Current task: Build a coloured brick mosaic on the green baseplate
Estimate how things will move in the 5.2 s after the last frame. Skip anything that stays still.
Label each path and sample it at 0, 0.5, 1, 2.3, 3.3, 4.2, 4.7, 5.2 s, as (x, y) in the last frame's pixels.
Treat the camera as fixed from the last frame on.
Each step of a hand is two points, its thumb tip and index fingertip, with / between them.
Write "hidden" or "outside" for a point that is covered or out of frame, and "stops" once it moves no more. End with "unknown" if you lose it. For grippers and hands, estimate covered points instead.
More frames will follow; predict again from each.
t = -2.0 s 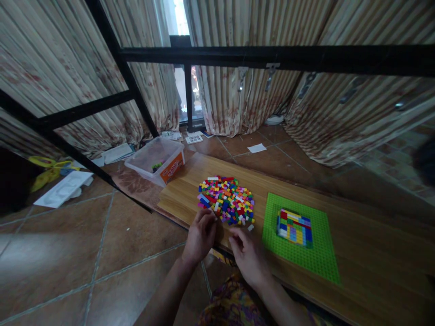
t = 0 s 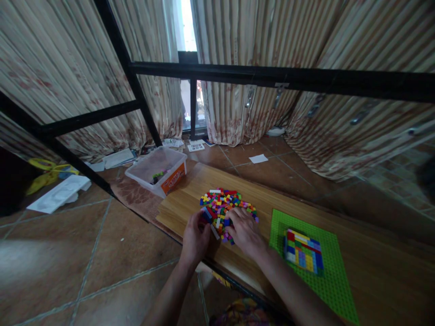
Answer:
blue brick: hidden (250, 209) (249, 200) (251, 215) (272, 220) (305, 232) (299, 230) (300, 230)
left hand: (207, 224)/(205, 212) (222, 236)/(208, 211) (242, 241)/(222, 209) (215, 199)/(214, 190) (213, 219)/(209, 206) (250, 240)/(251, 228) (289, 226)/(289, 218) (291, 224)/(287, 219)
right hand: (230, 227)/(226, 223) (247, 211)/(246, 204) (248, 201)/(248, 198) (251, 217)/(250, 212) (275, 220)/(274, 214) (302, 233)/(297, 227) (298, 232)/(293, 227) (297, 231)/(292, 227)

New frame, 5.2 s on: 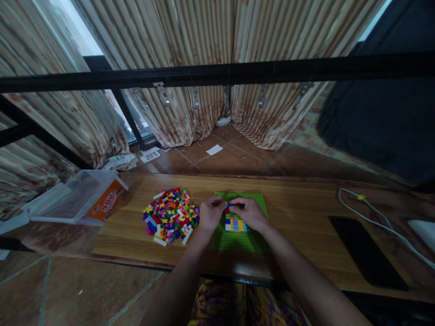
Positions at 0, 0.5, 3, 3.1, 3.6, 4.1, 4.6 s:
left hand: (226, 203)/(224, 200) (225, 204)/(225, 200) (169, 269)/(175, 271) (135, 232)/(142, 231) (134, 213)/(137, 204) (135, 213)/(140, 207) (137, 213)/(140, 207)

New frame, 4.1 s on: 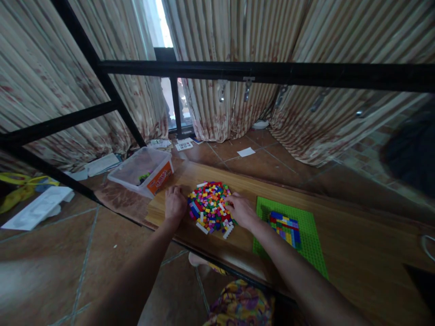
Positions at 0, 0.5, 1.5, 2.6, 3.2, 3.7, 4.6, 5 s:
small orange brick: hidden (220, 203) (300, 220) (285, 215) stops
right hand: (227, 206)/(223, 206) (221, 204)/(220, 202) (300, 221)/(294, 217) (285, 218)/(280, 216) (285, 219)/(279, 218) (297, 223)/(295, 217) (243, 224)/(238, 218) (239, 224)/(233, 217)

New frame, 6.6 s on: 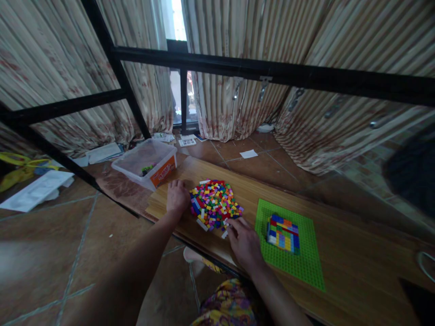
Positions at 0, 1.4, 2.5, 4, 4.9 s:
long white brick: (226, 233) (243, 231) (284, 222) (280, 221) (279, 222)
right hand: (231, 226)/(226, 223) (240, 242)/(242, 226) (283, 222)/(279, 223) stops

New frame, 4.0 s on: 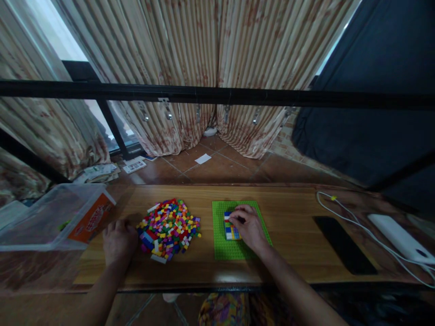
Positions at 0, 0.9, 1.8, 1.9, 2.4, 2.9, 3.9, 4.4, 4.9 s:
long white brick: (158, 259) (158, 259) (158, 259) (158, 259) (158, 259) (158, 259) (158, 259) (158, 261) (175, 250)
right hand: (232, 218)/(230, 220) (232, 218)/(230, 220) (229, 213)/(227, 213) (229, 213)/(227, 213) (229, 213)/(227, 213) (229, 214)/(227, 214) (214, 240)/(210, 236) (160, 266)/(159, 264) (180, 252)/(181, 254)

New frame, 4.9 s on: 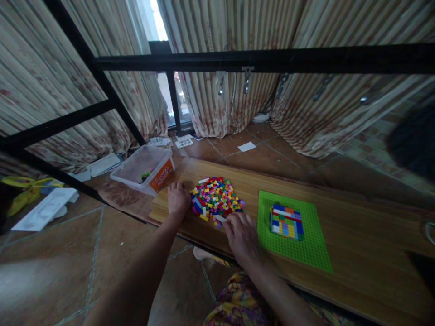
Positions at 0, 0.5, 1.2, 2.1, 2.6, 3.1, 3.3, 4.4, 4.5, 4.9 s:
long white brick: (220, 219) (281, 224) (281, 211) stops
right hand: (226, 222)/(226, 224) (288, 231)/(281, 224) (290, 215)/(284, 213) (289, 215)/(289, 214) (284, 209)/(286, 202) (284, 210)/(282, 205) (284, 210)/(282, 205) (283, 208)/(280, 205) (292, 205)/(286, 204) (280, 206)/(280, 201)

